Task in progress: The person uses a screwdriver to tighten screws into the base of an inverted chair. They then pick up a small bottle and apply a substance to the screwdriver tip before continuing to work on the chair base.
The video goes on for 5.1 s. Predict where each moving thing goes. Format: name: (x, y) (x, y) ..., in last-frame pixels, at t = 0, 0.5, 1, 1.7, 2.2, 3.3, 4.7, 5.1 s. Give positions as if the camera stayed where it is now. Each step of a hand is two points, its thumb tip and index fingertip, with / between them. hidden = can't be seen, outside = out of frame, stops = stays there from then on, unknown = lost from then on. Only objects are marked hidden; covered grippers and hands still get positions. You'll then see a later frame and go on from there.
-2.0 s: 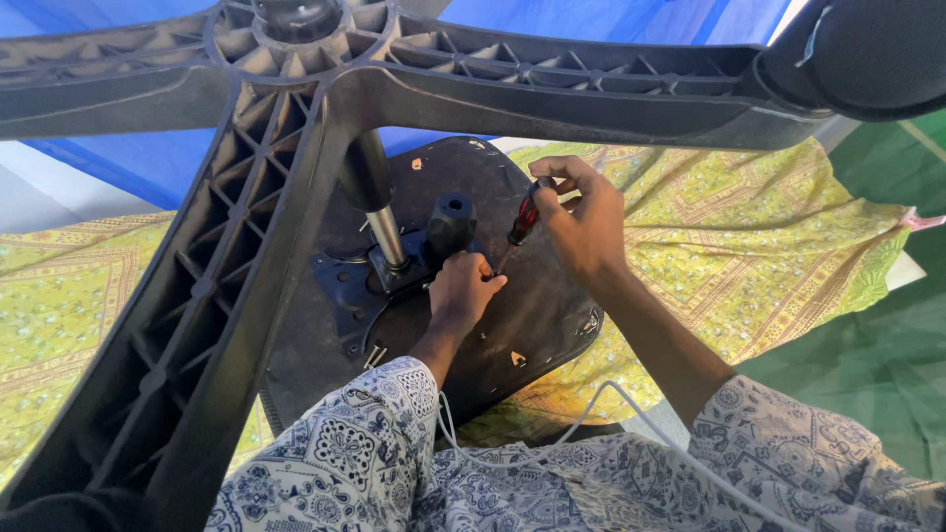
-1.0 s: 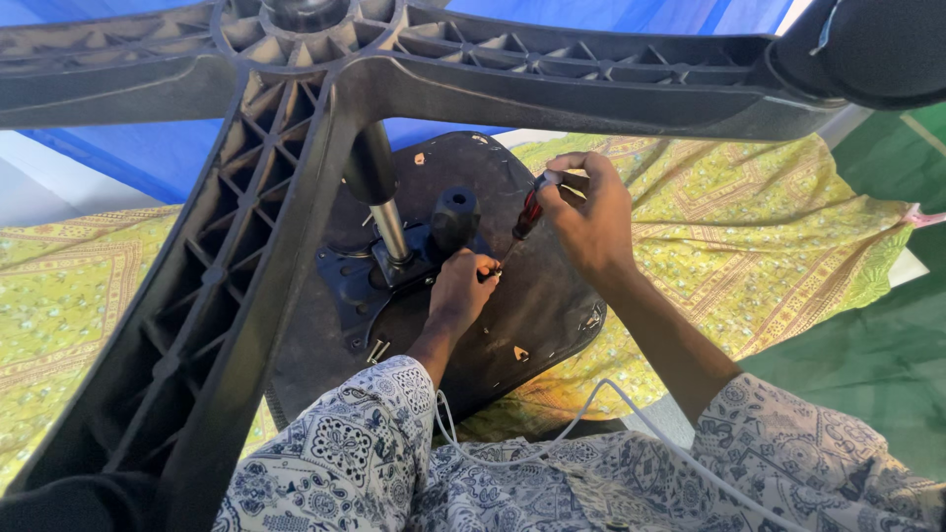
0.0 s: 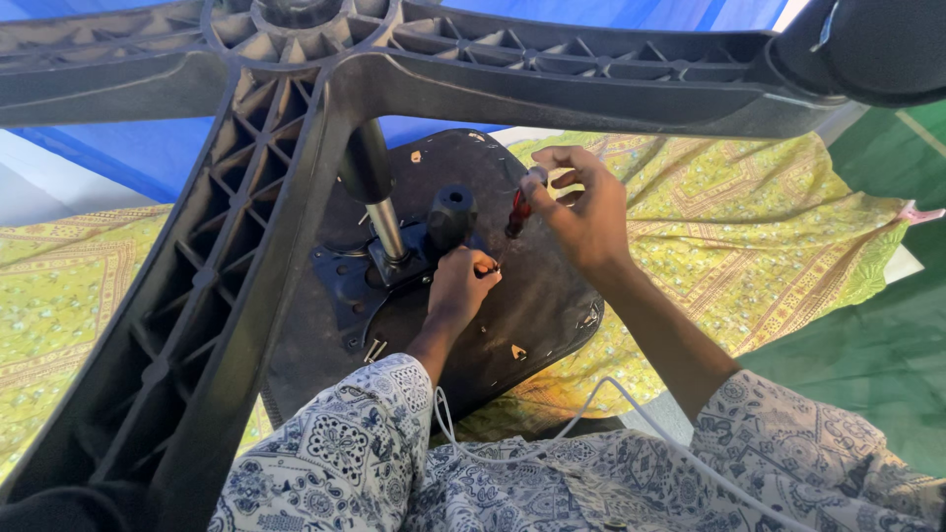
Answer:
right hand: (528, 183)/(539, 167) (535, 180)/(534, 163) (520, 183)/(535, 175) (528, 188)/(528, 172) (526, 189)/(537, 180) (535, 181)/(546, 163) (540, 182)/(547, 177) (548, 187)/(553, 175)

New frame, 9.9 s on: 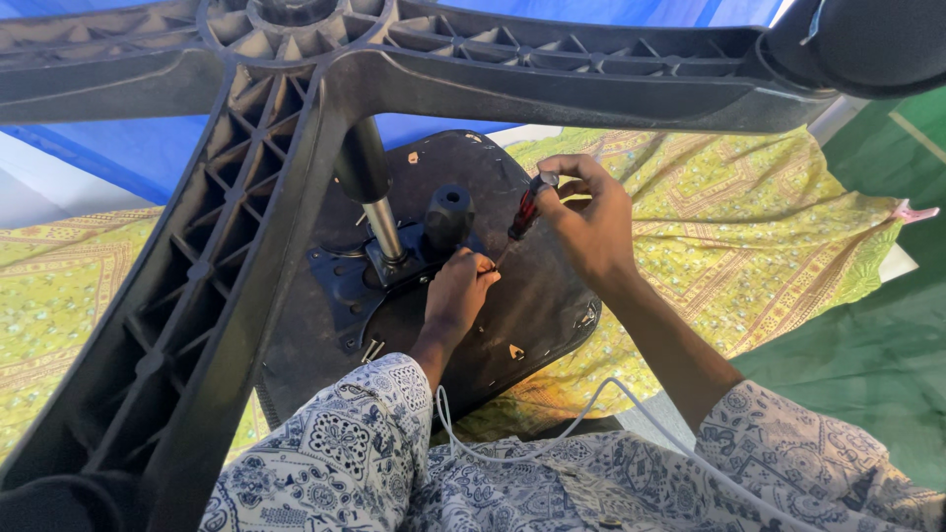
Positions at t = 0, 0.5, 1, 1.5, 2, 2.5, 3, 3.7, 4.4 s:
red and black screwdriver: (523, 217) (526, 219) (526, 216) (529, 218) (526, 217) (529, 218) (529, 216) (532, 213) (559, 244)
left hand: (497, 275)/(487, 271) (500, 279)/(495, 262) (509, 272)/(489, 266) (492, 272)/(494, 264) (503, 271)/(487, 265) (497, 271)/(491, 265) (503, 281)/(492, 262) (500, 265)/(480, 267) (477, 293)/(466, 287)
right hand: (542, 190)/(543, 171) (546, 193)/(544, 169) (543, 194)/(549, 173) (546, 188)/(554, 170) (538, 187)/(554, 181) (543, 189)/(555, 174) (547, 186)/(549, 168) (544, 193)/(560, 172) (608, 230)/(604, 227)

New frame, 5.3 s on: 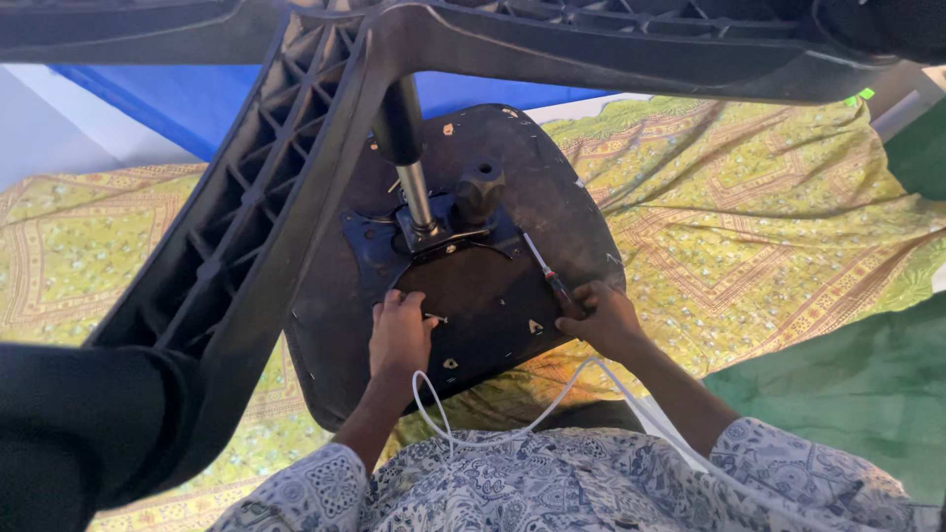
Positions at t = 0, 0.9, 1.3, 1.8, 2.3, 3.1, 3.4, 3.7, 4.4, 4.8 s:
red and black screwdriver: (556, 285) (557, 288) (554, 284) (554, 288) (552, 285) (547, 210) (510, 181) (495, 174) (531, 140) (577, 150)
black wheeled chair base with column and mounting plate: (375, 56) (375, 56) (375, 56) (375, 56) (375, 56) (399, 82) (408, 69) (391, 73) (428, 25) (499, 26)
silver screw: (439, 319) (451, 299) (424, 296) (435, 303) (435, 300) stops
left hand: (434, 322)/(420, 293) (449, 304)/(449, 302) (420, 312)/(422, 292) (439, 306)/(432, 287) (441, 319)/(432, 309) (418, 197)/(395, 187) (444, 157)/(430, 155) (435, 120)/(411, 122) (471, 83)/(450, 98) (531, 85)/(515, 94)
right hand: (561, 326)/(580, 296) (562, 330)/(580, 299) (562, 330)/(578, 298) (561, 334)/(579, 300) (562, 333)/(579, 299) (510, 215)/(523, 223) (463, 205)/(492, 165) (461, 212)/(482, 182) (493, 182)/(513, 151) (533, 187)/(557, 150)

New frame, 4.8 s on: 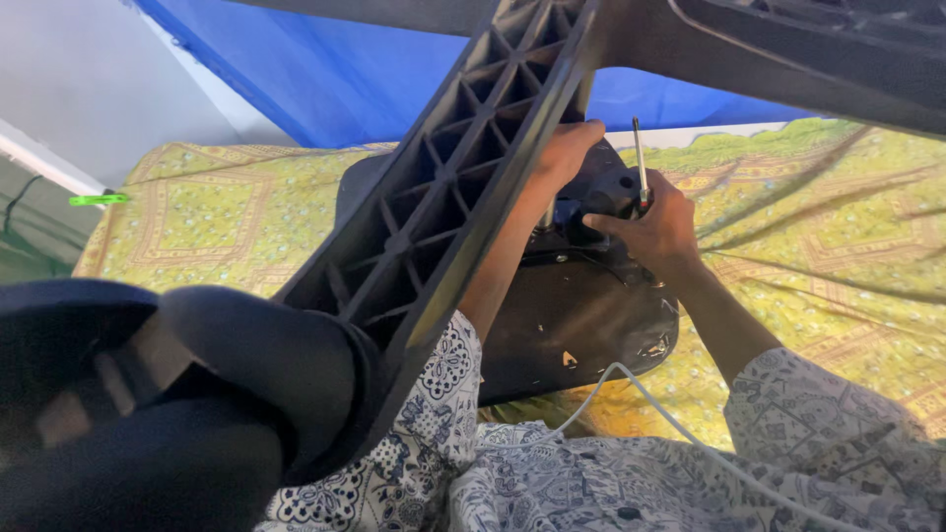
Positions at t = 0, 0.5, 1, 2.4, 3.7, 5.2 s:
red and black screwdriver: (643, 192) (712, 203) (723, 235) (649, 167) (640, 240) (629, 286)
black wheeled chair base with column and mounting plate: (582, 56) (665, 45) (690, 58) (582, 11) (572, 55) (572, 55)
bunch of silver screws: (474, 201) (474, 201) (474, 201) (474, 201) hidden (451, 276)
left hand: (605, 121)/(588, 125) (671, 130)/(630, 100) (691, 152)/(682, 129) (497, 136)/(517, 102) (491, 284)/(479, 253) (457, 295)/(459, 274)
right hand: (588, 223)/(622, 188) (644, 230)/(688, 204) (648, 247)/(717, 250) (598, 188)/(636, 169) (607, 260)/(637, 232) (599, 298)/(646, 258)

